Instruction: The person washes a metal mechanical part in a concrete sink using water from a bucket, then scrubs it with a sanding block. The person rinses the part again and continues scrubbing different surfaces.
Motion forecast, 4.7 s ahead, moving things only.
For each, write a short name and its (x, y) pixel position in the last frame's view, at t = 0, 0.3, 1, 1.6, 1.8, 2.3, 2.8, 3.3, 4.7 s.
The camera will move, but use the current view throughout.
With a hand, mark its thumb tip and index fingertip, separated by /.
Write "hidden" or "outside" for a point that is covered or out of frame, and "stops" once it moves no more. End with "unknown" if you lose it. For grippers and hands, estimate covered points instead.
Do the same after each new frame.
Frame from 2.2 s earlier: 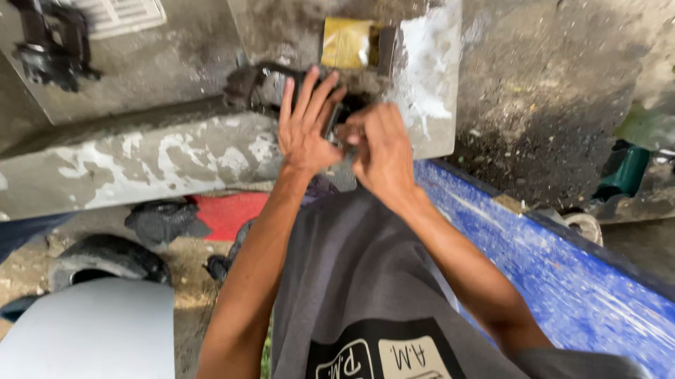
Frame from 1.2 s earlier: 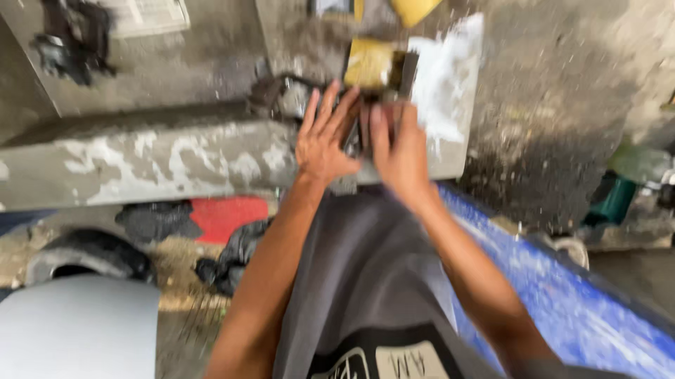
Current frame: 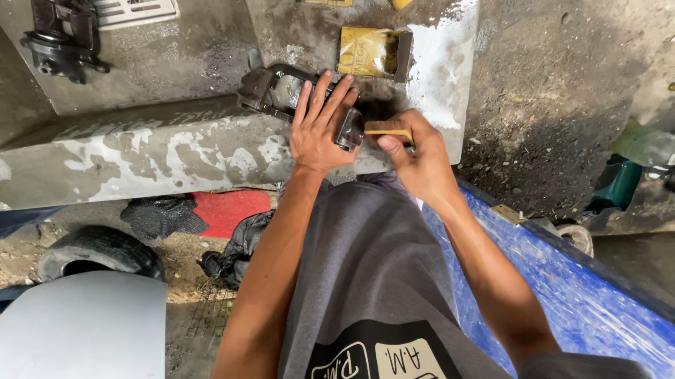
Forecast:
reddish-brown and yellow sanding block: (388, 131) (365, 138) (375, 143) (378, 146) (365, 126) (367, 94) (357, 102) (385, 100) (353, 137)
left hand: (356, 133)/(354, 92) (363, 133)/(355, 93) (366, 132)/(359, 90) (368, 134)/(359, 89) (363, 145)/(359, 93) (361, 136)/(362, 101) (361, 134)/(363, 94) (361, 128)/(360, 93) (374, 141)/(358, 94)
right hand: (376, 141)/(378, 118) (361, 140)/(372, 110) (369, 140)/(367, 116) (372, 145)/(381, 119) (370, 134)/(372, 111) (358, 110)/(361, 80) (356, 107)/(355, 78) (371, 113)/(384, 82) (375, 138)/(362, 124)

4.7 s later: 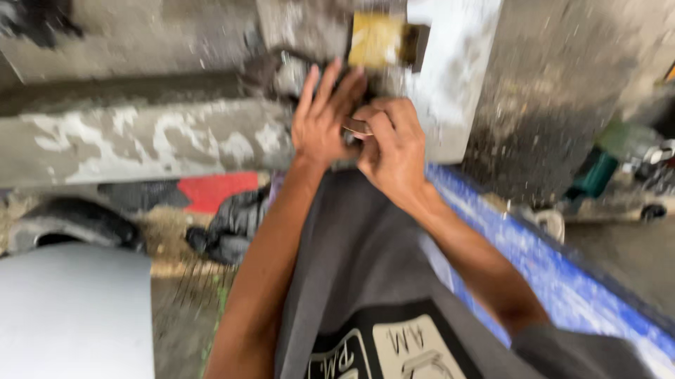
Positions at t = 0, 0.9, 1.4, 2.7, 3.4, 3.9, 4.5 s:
dark metal caliper bracket: (303, 89) (298, 87) (303, 87) (304, 85) (304, 78) (294, 72) (329, 77)
reddish-brown and yellow sanding block: (359, 128) (366, 129) (435, 132) (377, 114) (341, 83) (294, 58) (365, 98)
left hand: (377, 130)/(363, 79) (367, 121)/(361, 77) (360, 125)/(361, 78) (363, 117)/(362, 72) (366, 112)/(359, 70) (379, 108)/(365, 60) (378, 119)/(381, 78)
right hand: (380, 130)/(370, 115) (382, 130)/(387, 116) (445, 108)/(417, 106) (382, 127)/(364, 119) (335, 89)/(333, 73) (295, 49)/(304, 23) (385, 89)/(357, 70)

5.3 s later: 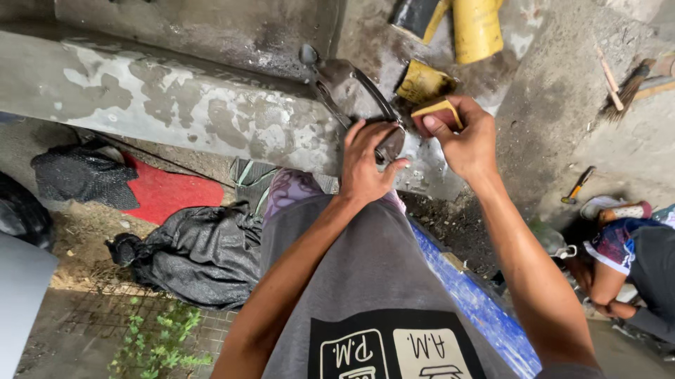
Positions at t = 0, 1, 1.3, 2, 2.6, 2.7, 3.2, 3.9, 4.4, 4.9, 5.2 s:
dark metal caliper bracket: (359, 107) (361, 114) (369, 101) (389, 78) hidden hidden hidden hidden hidden hidden hidden
left hand: (405, 156)/(385, 118) (382, 99)/(363, 84) (390, 95)/(370, 89) (401, 93)/(374, 86) (407, 80)/(384, 63) (408, 78)/(388, 60) (422, 94)/(414, 79) (415, 116)/(417, 100) (420, 113)/(404, 113) (416, 106)/(404, 97) (417, 107)/(400, 98)
right hand: (433, 119)/(445, 102) (388, 131)/(383, 115) (386, 128)/(379, 106) (398, 136)/(387, 113) (395, 118)/(398, 101) (394, 123)/(393, 110) (399, 127)/(413, 100) (400, 139)/(404, 112) (399, 164)/(407, 140) (386, 131)/(392, 105) (387, 123)/(398, 98)

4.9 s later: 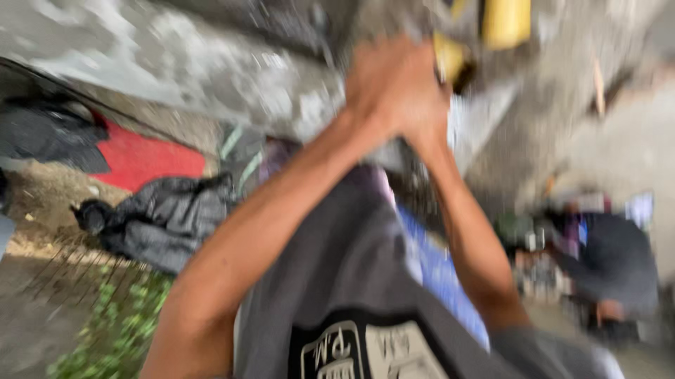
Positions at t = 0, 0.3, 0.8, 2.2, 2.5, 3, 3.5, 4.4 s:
dark metal caliper bracket: hidden hidden hidden (386, 85) (391, 91) (388, 93) (426, 80) (419, 67)
reddish-brown and yellow sanding block: hidden hidden hidden (435, 153) (439, 161) (424, 151) (406, 104) (412, 123)
left hand: (437, 81)/(423, 70) (438, 82)/(420, 71) (435, 86)/(424, 68) (398, 153)/(391, 113) (377, 94)/(396, 25) (374, 86)/(410, 40) (453, 107)/(451, 57) (447, 88)/(443, 30)
right hand: (393, 107)/(402, 80) (395, 99)/(409, 73) (394, 108)/(423, 76) (434, 148)/(434, 146) (437, 155)/(437, 153) (422, 144)/(433, 132) (388, 95)/(400, 84) (402, 136)/(412, 106)

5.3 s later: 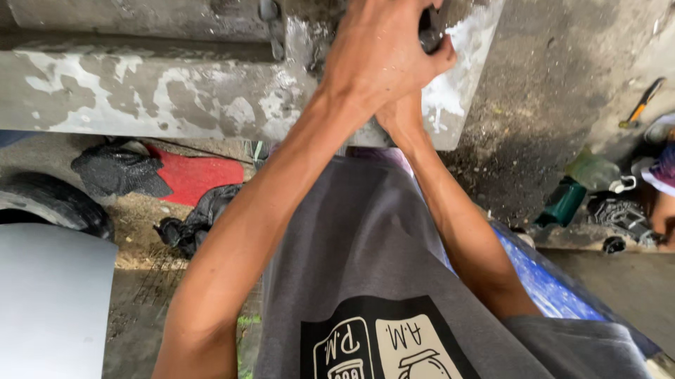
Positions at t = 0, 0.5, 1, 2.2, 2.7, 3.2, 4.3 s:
dark metal caliper bracket: (422, 37) (405, 23) hidden (397, 22) (392, 23) (403, 22) (368, 30)
left hand: (444, 50)/(429, 11) (428, 37)/(407, 2) unknown
right hand: (362, 69)/(387, 31) (362, 72)/(384, 49) (370, 83)/(383, 55) (369, 47)/(384, 20) (358, 54)/(374, 12) (364, 70)/(377, 26) (405, 66)/(420, 45)

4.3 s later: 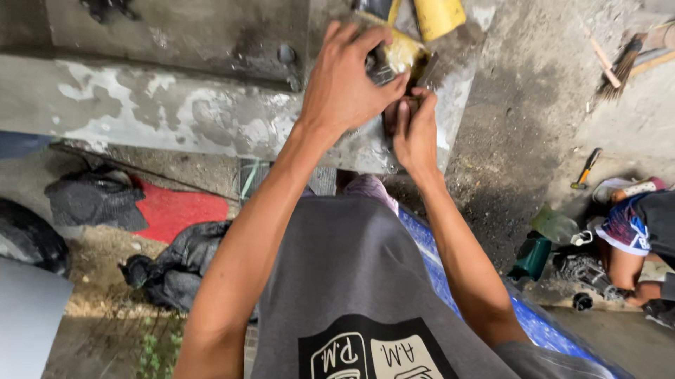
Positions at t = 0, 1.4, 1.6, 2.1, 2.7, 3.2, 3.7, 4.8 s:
dark metal caliper bracket: (378, 72) outside outside outside outside outside outside outside
left hand: (403, 80)/(388, 39) outside outside outside outside outside outside outside
right hand: (401, 108)/(414, 92) outside outside outside outside outside (355, 40)/(351, 34) outside

